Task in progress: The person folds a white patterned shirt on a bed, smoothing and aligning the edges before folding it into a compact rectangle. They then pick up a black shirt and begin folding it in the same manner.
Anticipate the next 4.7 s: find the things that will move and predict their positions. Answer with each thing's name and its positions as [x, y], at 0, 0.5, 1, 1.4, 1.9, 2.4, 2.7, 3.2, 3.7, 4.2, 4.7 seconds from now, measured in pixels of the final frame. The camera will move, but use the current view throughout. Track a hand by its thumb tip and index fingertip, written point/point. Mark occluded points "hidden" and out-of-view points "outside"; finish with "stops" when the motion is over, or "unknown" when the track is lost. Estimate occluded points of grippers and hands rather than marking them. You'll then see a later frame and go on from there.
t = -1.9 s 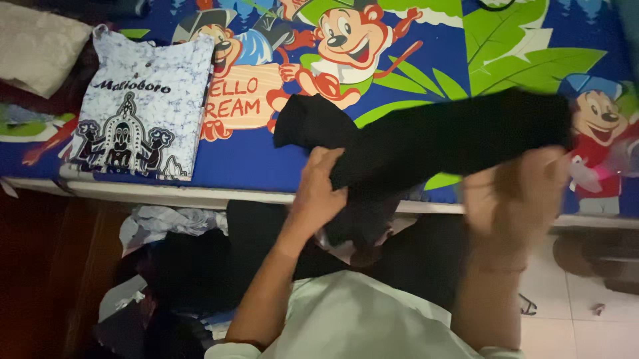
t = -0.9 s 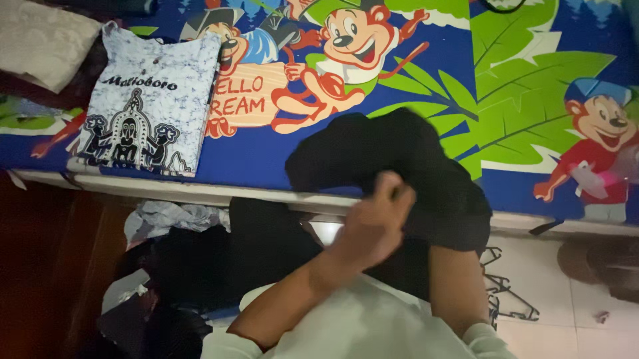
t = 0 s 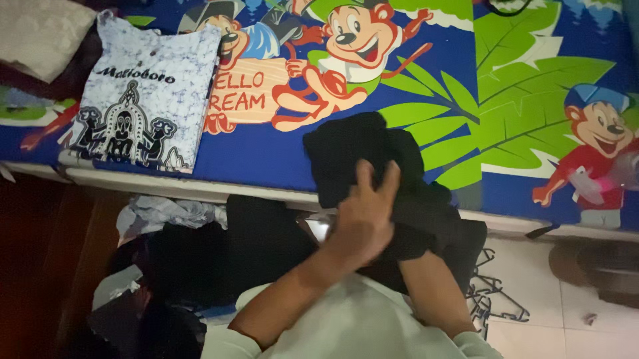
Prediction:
black shirt: [384, 165] [376, 161] [373, 175] [381, 190] [390, 169] [388, 141] [364, 131] [370, 142] [396, 149] [384, 153] [401, 157]
left hand: [385, 225]/[388, 181] [388, 225]/[384, 174] [388, 227]/[401, 202] [354, 186]/[360, 172] [220, 122]/[233, 104] [193, 76]/[206, 64] [399, 198]/[387, 147] [399, 170]/[404, 154] [320, 165]/[317, 145] [421, 231]/[421, 215] [293, 139]/[290, 141]
right hand: [382, 178]/[374, 171] [382, 175]/[375, 166] [371, 187]/[365, 176] [360, 201]/[356, 186] [586, 205]/[572, 187] [588, 150]/[632, 120] [430, 186]/[460, 139] [455, 181]/[462, 169] [590, 154]/[595, 138] [450, 190]/[457, 212] [539, 182]/[562, 168]

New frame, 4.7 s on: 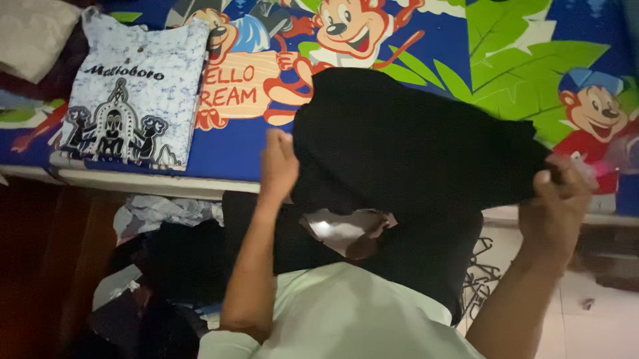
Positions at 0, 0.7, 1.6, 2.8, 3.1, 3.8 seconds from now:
black shirt: [399, 150] [370, 137] [380, 149] [381, 152] [382, 158] [395, 157]
left hand: [290, 134]/[287, 136] [266, 84]/[259, 92] [246, 154]/[245, 145] [291, 149]/[285, 102] [371, 180]/[378, 136] [346, 131]/[351, 127]
right hand: [539, 173]/[562, 158] [465, 111]/[502, 77] [530, 164]/[523, 139] [453, 159]/[452, 145] [432, 167]/[442, 148] [558, 204]/[575, 199]

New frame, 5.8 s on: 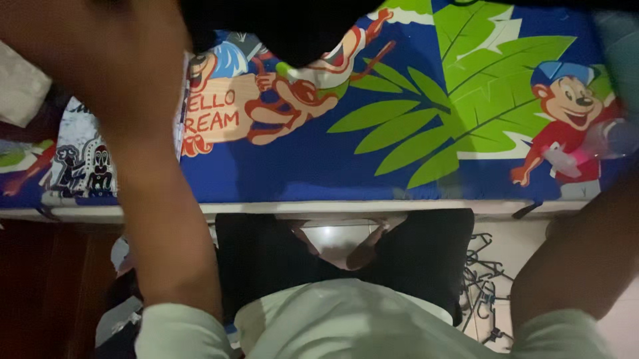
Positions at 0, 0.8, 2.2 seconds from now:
black shirt: [310, 20] [363, 112] [355, 129]
left hand: [179, 20]/[166, 3] [255, 146]/[243, 145] [214, 130]/[206, 131]
right hand: [585, 88]/[579, 92] [512, 172]/[517, 164] [494, 167]/[508, 173]

